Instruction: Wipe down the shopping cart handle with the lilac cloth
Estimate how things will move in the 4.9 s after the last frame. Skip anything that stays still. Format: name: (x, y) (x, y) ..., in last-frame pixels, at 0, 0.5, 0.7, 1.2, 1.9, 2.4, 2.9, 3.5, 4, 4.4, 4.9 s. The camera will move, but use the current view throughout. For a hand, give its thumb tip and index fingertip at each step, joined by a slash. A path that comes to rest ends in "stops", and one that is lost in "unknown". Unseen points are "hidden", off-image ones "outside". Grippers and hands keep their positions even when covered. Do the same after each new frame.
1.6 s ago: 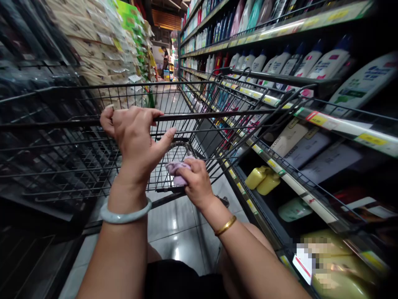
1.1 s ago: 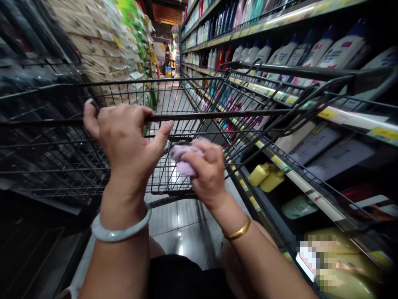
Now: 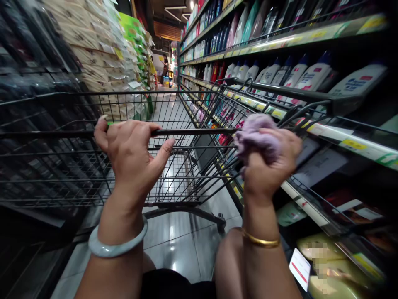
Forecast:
lilac cloth: (256, 137) (226, 151) (253, 146) (229, 156) (182, 185) (186, 193) (189, 190) (194, 187) (215, 169) (244, 140) (262, 133)
black wire shopping cart: (174, 158) (187, 155) (190, 155) (190, 154) (187, 154) (186, 153) (186, 155) (188, 154) (189, 157) (183, 149) (191, 150)
left hand: (172, 140)/(163, 134) (202, 146)/(194, 123) (202, 145)/(195, 128) (198, 147)/(192, 128) (194, 143)/(188, 123) (194, 143)/(188, 120) (195, 142)/(186, 119) (197, 139)/(184, 120) (200, 139)/(182, 121) (199, 137)/(182, 125) (271, 119)/(241, 133)
right hand: (252, 140)/(257, 133) (229, 155)/(229, 148) (236, 152)/(241, 148) (221, 163)/(218, 160) (178, 193)/(176, 192) (176, 205)/(174, 201) (186, 196)/(184, 193) (193, 194)/(190, 191) (218, 174)/(212, 170) (246, 146)/(241, 139) (267, 131)/(265, 125)

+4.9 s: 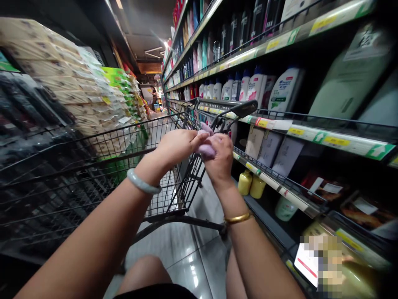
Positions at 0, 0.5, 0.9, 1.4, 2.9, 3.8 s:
lilac cloth: (206, 143) (227, 127) (237, 127) (222, 138) (189, 182) (184, 175)
left hand: (205, 132)/(195, 145) (205, 135)/(191, 145) (208, 139)/(192, 151) (211, 141)/(195, 150) (209, 131)/(197, 139) (204, 132)/(196, 138)
right hand: (209, 141)/(206, 137) (220, 137)/(216, 132) (234, 130)/(236, 119) (223, 138)/(222, 137) (179, 189)/(175, 188) (177, 179)/(176, 176)

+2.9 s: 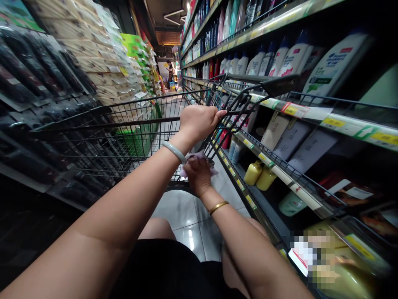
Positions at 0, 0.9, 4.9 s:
lilac cloth: (198, 163) (194, 155) (163, 126)
black wire shopping cart: (159, 140) (162, 138) (181, 141)
left hand: (228, 110)/(212, 120) (222, 112)/(211, 118) (185, 112)/(180, 116)
right hand: (188, 168)/(184, 166) (187, 158)/(186, 155) (233, 118)/(259, 100)

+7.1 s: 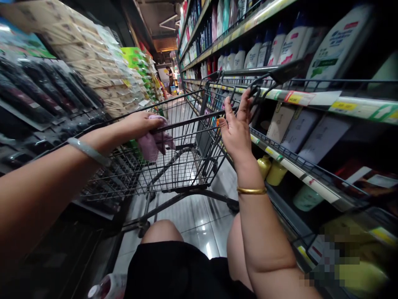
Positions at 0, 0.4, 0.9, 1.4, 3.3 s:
lilac cloth: (154, 139) (155, 137) (157, 134) (130, 142) (201, 123)
right hand: (221, 119)/(225, 97) (226, 118)/(228, 96) (221, 119)/(233, 98) (214, 123)/(229, 103) (225, 123)/(226, 125)

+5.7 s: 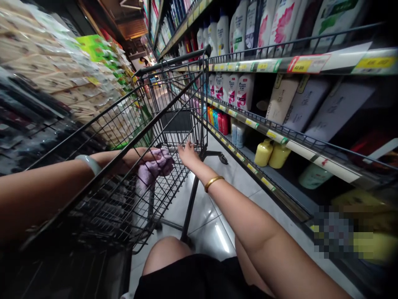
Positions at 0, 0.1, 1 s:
right hand: (177, 143)/(189, 139) (170, 147)/(184, 143) (180, 137)/(186, 134)

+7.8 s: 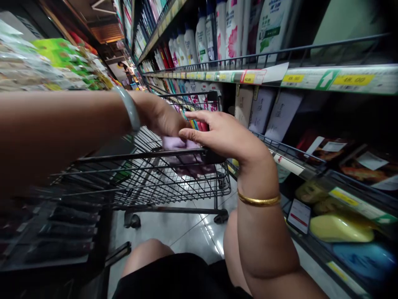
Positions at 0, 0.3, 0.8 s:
lilac cloth: (185, 154) (165, 166) (144, 165)
black wire shopping cart: (152, 158) (150, 158) (143, 161)
left hand: (184, 150)/(193, 148) (168, 166)/(175, 165) (145, 168)/(153, 166)

